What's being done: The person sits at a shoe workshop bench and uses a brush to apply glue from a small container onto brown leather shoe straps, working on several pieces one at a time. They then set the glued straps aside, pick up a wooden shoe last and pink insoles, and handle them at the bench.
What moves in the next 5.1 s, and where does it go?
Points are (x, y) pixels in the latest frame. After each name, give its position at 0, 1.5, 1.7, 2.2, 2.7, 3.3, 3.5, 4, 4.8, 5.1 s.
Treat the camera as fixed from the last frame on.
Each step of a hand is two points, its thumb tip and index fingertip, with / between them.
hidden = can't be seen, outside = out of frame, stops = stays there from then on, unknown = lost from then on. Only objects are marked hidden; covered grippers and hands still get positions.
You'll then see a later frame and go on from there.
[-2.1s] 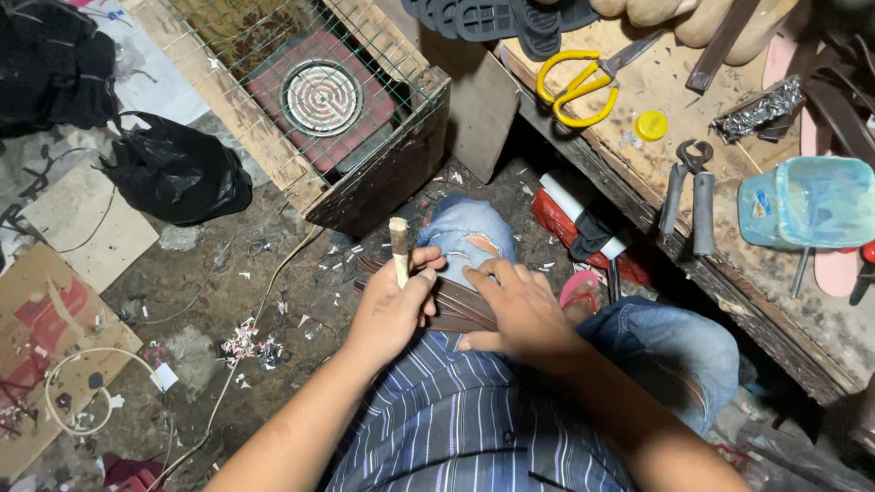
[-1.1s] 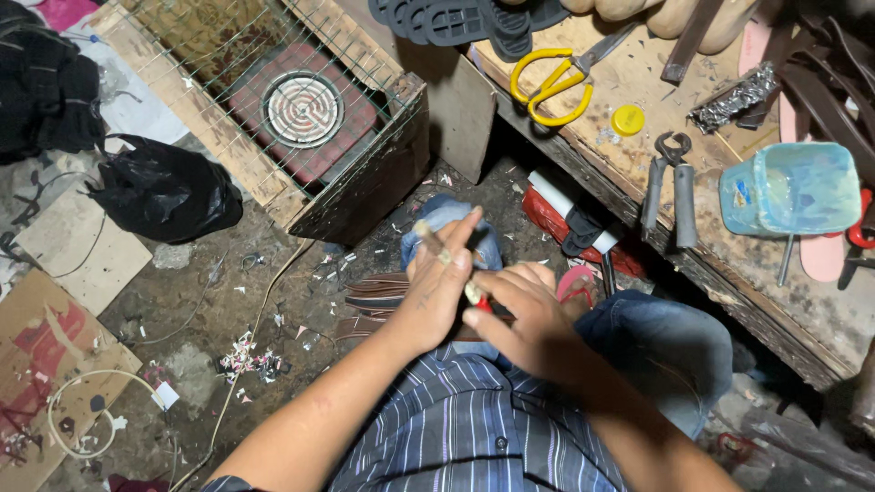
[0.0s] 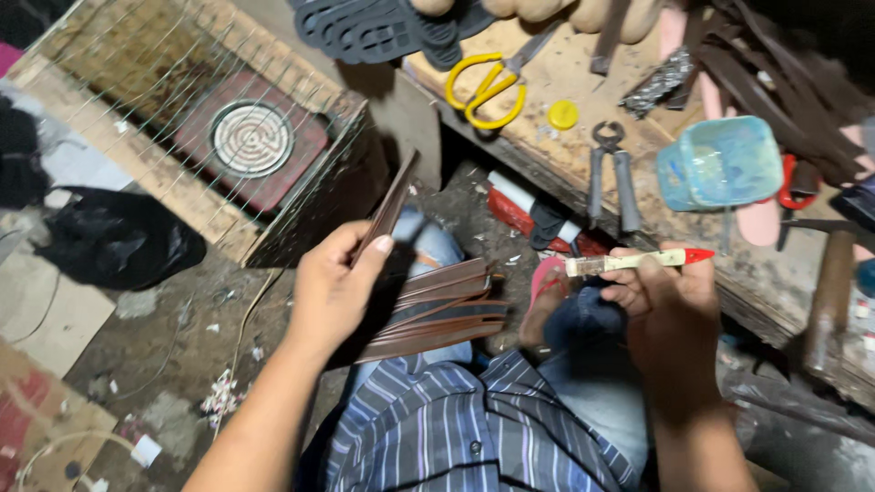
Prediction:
glue brush with red-tipped handle: (640, 261) (678, 254) (667, 260) (666, 253) (815, 143) (799, 189) (679, 300) (635, 288) (601, 303) (614, 317)
brown leather strap: (379, 230) (504, 294) (494, 294) (493, 294) (457, 274) (435, 211) (451, 194) (447, 194) (497, 193) (550, 228)
left hand: (385, 246)/(388, 241) (514, 287)/(553, 260) (502, 286)/(539, 256) (503, 287)/(544, 255) (466, 256)/(472, 265) (494, 258)/(491, 254) (515, 239)/(509, 236) (510, 243)/(509, 231) (543, 290)/(539, 283) (593, 332)/(586, 310)
right hand: (660, 261)/(657, 246) (633, 260)/(652, 238) (620, 259)/(641, 239) (622, 259)/(637, 242) (804, 149)/(802, 151) (774, 192)/(750, 185) (639, 300)/(649, 281) (600, 293)/(609, 280) (593, 306)/(587, 280) (610, 322)/(609, 294)

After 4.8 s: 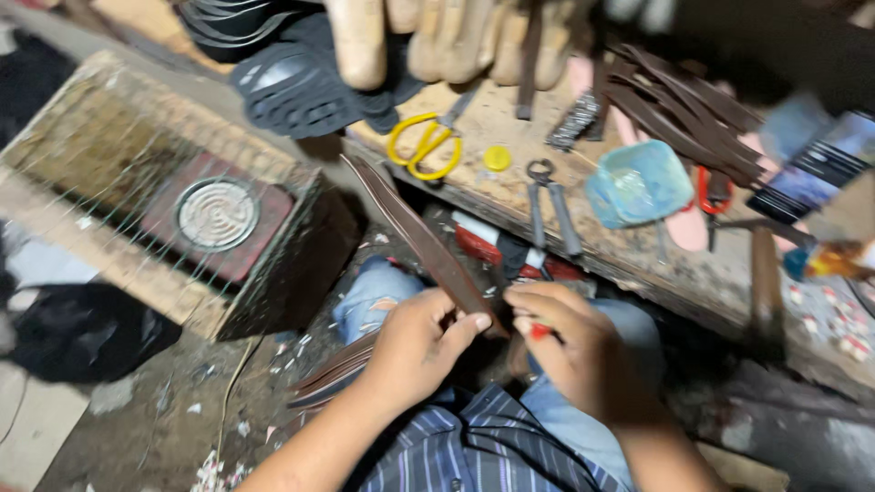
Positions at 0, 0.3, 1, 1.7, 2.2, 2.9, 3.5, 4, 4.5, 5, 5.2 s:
glue brush with red-tipped handle: (533, 328) (549, 338) outside outside outside (657, 174) (587, 280) (594, 298) (671, 171) (668, 232) (597, 324)
bunch of brown leather straps: (349, 372) (349, 372) (458, 348) (469, 354) (484, 352) (398, 356) stops
brown leather strap: (421, 243) (478, 266) outside outside outside stops
brown leather strap: hidden hidden hidden (439, 334) (408, 321) (436, 324) (470, 324) (459, 325) (455, 327) (419, 265) (393, 245)
left hand: (481, 323)/(478, 317) (532, 356)/(524, 336) (439, 378)/(411, 307) (429, 353)/(424, 323) (417, 326)/(409, 307) (444, 300)/(458, 289) (486, 311)/(514, 291) (477, 307)/(504, 283) (449, 360)/(452, 362) (454, 299)/(443, 282) (453, 271)/(444, 265)
right hand: (528, 331)/(517, 308) (547, 344)/(541, 318) outside outside outside (643, 183)/(662, 170) (571, 290)/(574, 270) (569, 299)/(577, 278) (659, 177)/(663, 168) (651, 235)/(638, 230) (569, 334)/(576, 316)

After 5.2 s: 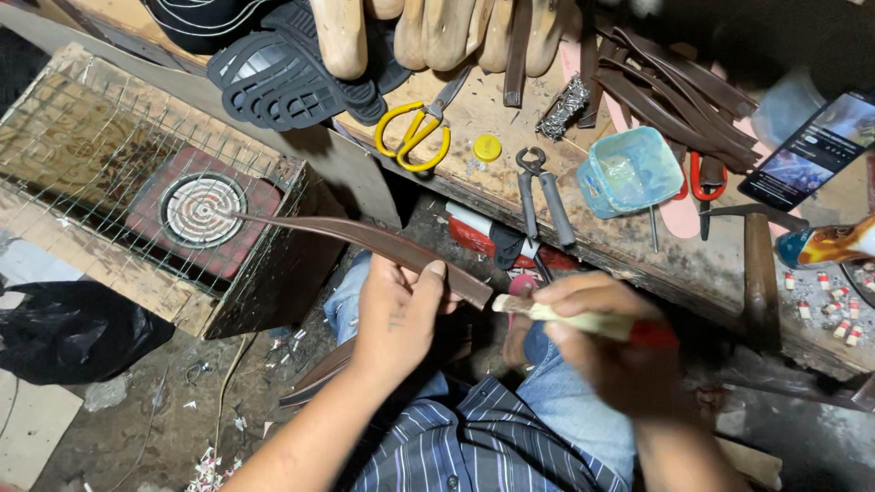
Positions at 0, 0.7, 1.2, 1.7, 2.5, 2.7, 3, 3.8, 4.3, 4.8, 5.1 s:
glue brush with red-tipped handle: (585, 320) (559, 323) (546, 341) (738, 377) outside outside (845, 275) (697, 188) (609, 279) (606, 275) (633, 231)
bunch of brown leather straps: (331, 372) (331, 372) (331, 372) (331, 372) (419, 341) (423, 347) (421, 345) (337, 380) stops
brown leather strap: (376, 242) (362, 248) (376, 245) (731, 318) outside outside hidden hidden hidden hidden hidden
brown leather strap: hidden hidden hidden hidden hidden (436, 329) (415, 314) (402, 325) (448, 331) (449, 329) (427, 314)
left hand: (439, 267)/(430, 261) (433, 277)/(424, 267) (447, 279)/(437, 268) (528, 356)/(519, 324) (432, 353)/(421, 310) (432, 349)/(424, 320) (420, 328)/(410, 305) (423, 294)/(438, 287) (467, 315)/(496, 295) (474, 315)/(499, 293) (435, 267)/(439, 254)
right hand: (557, 330)/(563, 312) (531, 326)/(535, 312) (522, 341)/(523, 328) (725, 370)/(718, 363) outside outside (811, 280)/(809, 272) (682, 187)/(664, 185) (572, 283)/(572, 267) (564, 289)/(576, 271) (599, 235)/(594, 220)

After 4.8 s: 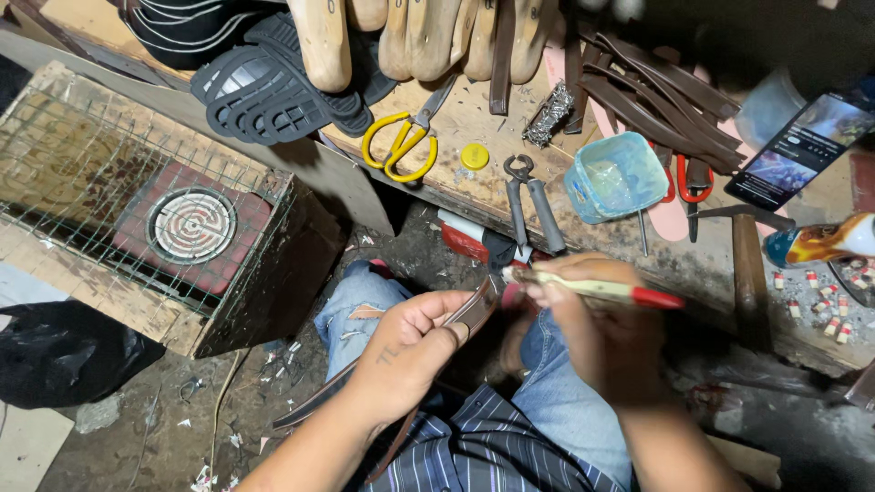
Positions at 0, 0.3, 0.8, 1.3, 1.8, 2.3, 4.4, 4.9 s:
glue brush with red-tipped handle: (592, 287) (618, 241) (631, 166) (587, 306) (541, 328) (527, 367) hidden (657, 173)
bunch of brown leather straps: (321, 399) (321, 399) (321, 399) (321, 399) (321, 399) (321, 399) (419, 361) (368, 385)
brown leather strap: (437, 344) (414, 330) (433, 335) (372, 243) (376, 246) (372, 243) hidden hidden
left hand: (462, 330)/(487, 306) (422, 282)/(426, 268) (424, 379)/(418, 386) (428, 286)/(419, 272) (435, 292)/(431, 272) (433, 290)/(430, 262) (419, 360)/(403, 342) (418, 396)/(408, 342)
right hand: (551, 302)/(562, 284) (584, 245)/(579, 231) (617, 176)/(632, 165) (554, 309)/(546, 309) (514, 337)/(517, 320) (499, 366)/(500, 348) unknown

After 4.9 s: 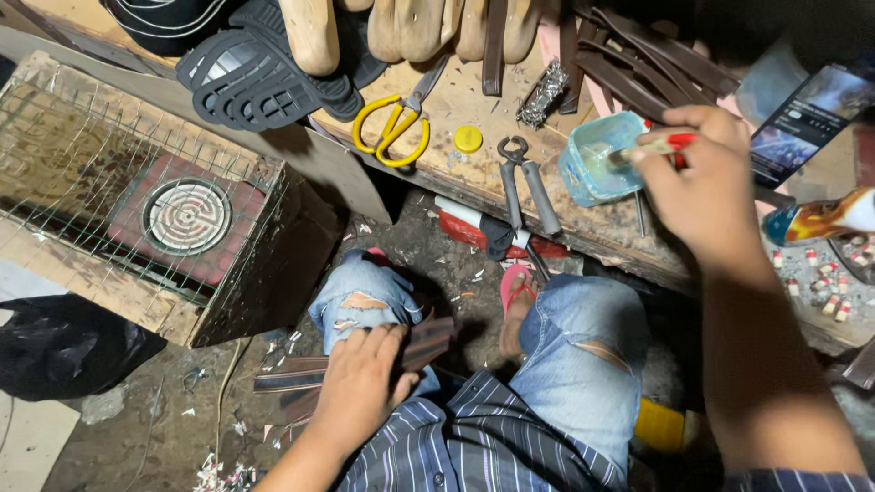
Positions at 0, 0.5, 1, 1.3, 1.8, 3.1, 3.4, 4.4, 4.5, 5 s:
glue brush with red-tipped handle: (651, 149) (650, 157) (607, 280) (518, 291) (536, 298) (486, 321) (557, 260) (547, 369) (537, 380) (595, 381)
bunch of brown leather straps: (358, 369) (390, 349) (399, 331) (417, 324) (408, 307) (412, 308) (465, 362) (401, 296) (410, 297) (487, 324)
brown leather strap: hidden hidden (418, 352) (418, 387) (405, 390) (462, 317) (502, 287) (363, 228) (375, 232) (464, 241)
left hand: (411, 380)/(401, 327) (399, 374)/(402, 344) (425, 345)/(441, 304) (444, 360)/(466, 324) (439, 348)/(453, 329) (455, 335)/(454, 301) (457, 390)/(458, 388) (431, 304)/(431, 268) (436, 307)/(436, 271) (495, 347)/(490, 324)
right hand: (641, 156)/(647, 151) (653, 167)/(657, 149) (570, 297)/(559, 272) (499, 320)/(492, 310) (510, 313)/(505, 293) (473, 338)/(468, 336) (528, 271)/(515, 268) (508, 363)/(511, 351) (504, 370)/(507, 358) (581, 374)/(582, 350)

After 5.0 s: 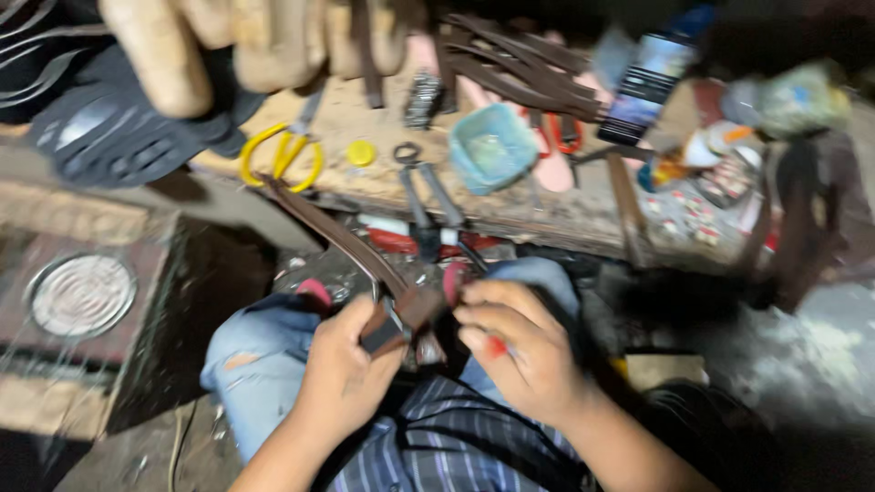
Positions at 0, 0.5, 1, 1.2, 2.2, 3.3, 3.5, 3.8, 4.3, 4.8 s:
glue brush with red-tipped handle: (489, 347) (753, 325) outside outside (493, 128) (422, 273) (430, 272) (415, 303) (437, 325) (437, 347)
bunch of brown leather straps: (396, 323) (414, 312) (374, 327) (365, 330) (315, 341) (326, 318) (315, 317) (332, 325) (285, 317) (275, 313)
brown leather strap: (353, 249) (676, 245) (869, 220) outside hidden hidden hidden hidden hidden hidden
brown leather strap: hidden hidden hidden (383, 348) (345, 358) (358, 356) (357, 341) (384, 300) (265, 270) (242, 255)
left hand: (406, 343)/(396, 322) (443, 341)/(435, 322) (394, 338)/(399, 327) (383, 333)/(392, 327) (347, 337)/(351, 318) (362, 333)/(370, 301) (357, 324)/(359, 307) (372, 337)/(367, 323) (315, 299)/(320, 293) (304, 299)/(309, 295)
right hand: (479, 345)/(471, 322) (691, 306)/(701, 283) (856, 218)/(854, 213) (860, 213)/(842, 213) (485, 138)/(494, 129) (410, 282)/(405, 272) (407, 277)/(401, 273) (397, 317)/(398, 321) (420, 340)/(410, 316) (429, 357)/(424, 354)

